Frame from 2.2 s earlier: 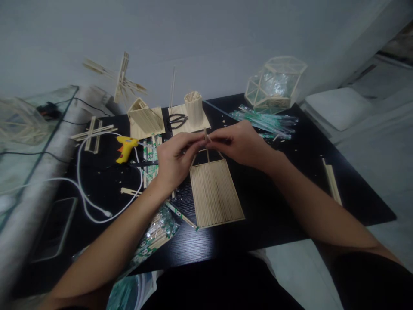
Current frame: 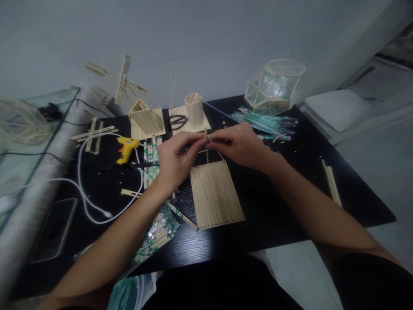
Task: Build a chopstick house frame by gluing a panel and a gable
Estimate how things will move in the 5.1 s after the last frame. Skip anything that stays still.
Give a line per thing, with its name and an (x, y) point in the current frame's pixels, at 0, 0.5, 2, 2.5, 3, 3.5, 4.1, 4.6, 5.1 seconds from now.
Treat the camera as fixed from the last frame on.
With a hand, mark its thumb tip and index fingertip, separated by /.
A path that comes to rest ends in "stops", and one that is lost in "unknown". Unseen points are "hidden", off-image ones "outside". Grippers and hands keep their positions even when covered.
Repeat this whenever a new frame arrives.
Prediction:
bare wooden chopstick: (217, 150) (216, 150) (217, 150) (217, 150) (217, 149) (217, 150) (217, 150) (218, 150) (223, 142)
right hand: (208, 144)/(211, 149) (208, 145)/(212, 150) (207, 145)/(214, 152) (206, 145)/(211, 151) (206, 145)/(211, 149) (206, 144)/(213, 150) (207, 144)/(212, 150) (206, 145)/(216, 152) (213, 137)/(213, 138)

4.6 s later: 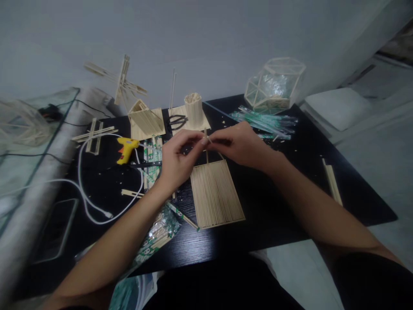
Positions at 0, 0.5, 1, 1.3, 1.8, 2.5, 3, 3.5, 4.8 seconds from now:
black long-handled cutter: (152, 164) (152, 164) (152, 164) (152, 164) (152, 164) (152, 164) (152, 164) (152, 164) (162, 154)
bare wooden chopstick: hidden hidden hidden hidden hidden hidden hidden (216, 190) (204, 208)
bare wooden chopstick: (207, 149) (207, 149) (207, 148) (205, 146) (209, 151) (211, 151) (223, 130) (220, 133) (223, 142)
bare wooden chopstick: (217, 150) (223, 142) (235, 161) stops
left hand: (207, 142)/(207, 139) (207, 141)/(206, 139) (206, 141)/(206, 140) (205, 139)/(204, 139) (203, 138)/(203, 139) (204, 139)/(203, 139) (211, 147)/(212, 143) (207, 177)/(211, 165) (158, 165)/(152, 160)
right hand: (206, 144)/(216, 152) (213, 137)/(213, 138) (217, 151)/(217, 149) (205, 133)/(204, 139) (202, 136)/(209, 145) (202, 135)/(209, 145) (218, 117)/(221, 130) (213, 122)/(217, 133) (207, 123)/(215, 136)

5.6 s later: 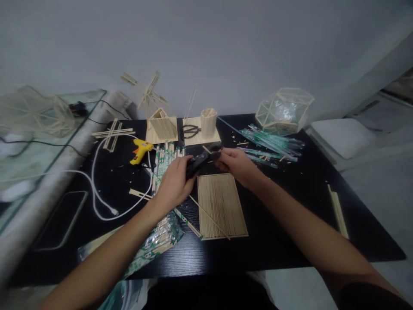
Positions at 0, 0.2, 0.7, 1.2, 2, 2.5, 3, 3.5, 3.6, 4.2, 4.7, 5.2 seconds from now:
black long-handled cutter: (201, 160) (200, 161) (200, 161) (200, 161) (200, 162) (200, 161) (200, 159) (200, 157) (199, 157) (180, 159) (184, 164) (185, 166)
bare wooden chopstick: (216, 157) (215, 157) (215, 157) (216, 157) (216, 158) (215, 158) (213, 160) (217, 161) (216, 160) (235, 158) (257, 178) (251, 164)
left hand: (195, 171)/(194, 158) (195, 172)/(194, 159) (196, 171)/(193, 164) (196, 171)/(193, 163) (196, 172)/(192, 166) (198, 168)/(189, 168) (195, 166)/(186, 173) (194, 165)/(183, 176) (193, 164)/(182, 176) (186, 163)/(171, 159) (183, 170)/(168, 164) (165, 156)/(154, 154)
right hand: (210, 152)/(217, 164) (209, 152)/(217, 164) (208, 152)/(217, 164) (209, 153)/(217, 164) (208, 153)/(216, 162) (207, 154)/(215, 165) (205, 157)/(211, 165) (207, 155)/(212, 164) (208, 155)/(211, 162) (225, 146)/(219, 138) (246, 160)/(238, 156) (243, 168)/(238, 167)

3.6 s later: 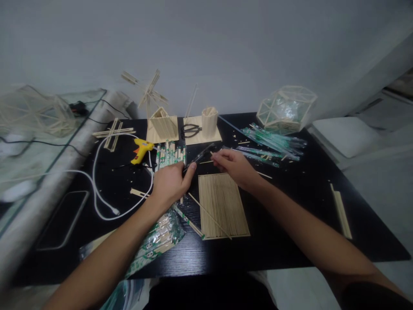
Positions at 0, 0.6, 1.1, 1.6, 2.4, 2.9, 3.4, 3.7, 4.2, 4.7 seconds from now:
yellow hot glue gun: (142, 149) (142, 149) (142, 149) (143, 145) (136, 136) (178, 154) (182, 168) (184, 171) stops
black long-handled cutter: (201, 156) (182, 159) (185, 163) stops
bare wooden chopstick: (218, 159) (237, 157) (259, 177) (253, 163) (242, 136) (229, 152) (251, 154) (252, 154) (251, 154) (244, 155)
left hand: (195, 164)/(184, 175) (187, 162)/(173, 159) (184, 169)/(170, 164) (166, 156)/(155, 153) (138, 146)/(126, 141) (180, 157)/(176, 167) (183, 176)/(171, 184) (184, 177)/(171, 186) (184, 177)/(166, 187) (183, 179)/(175, 181)
right hand: (210, 154)/(213, 162) (227, 145)/(221, 137) (248, 159)/(240, 155) (245, 167)/(240, 167) (239, 142)/(239, 143) (224, 155)/(226, 155) (243, 155)/(247, 157) (244, 154)/(248, 155) (244, 155)/(247, 156) (236, 157)/(239, 157)

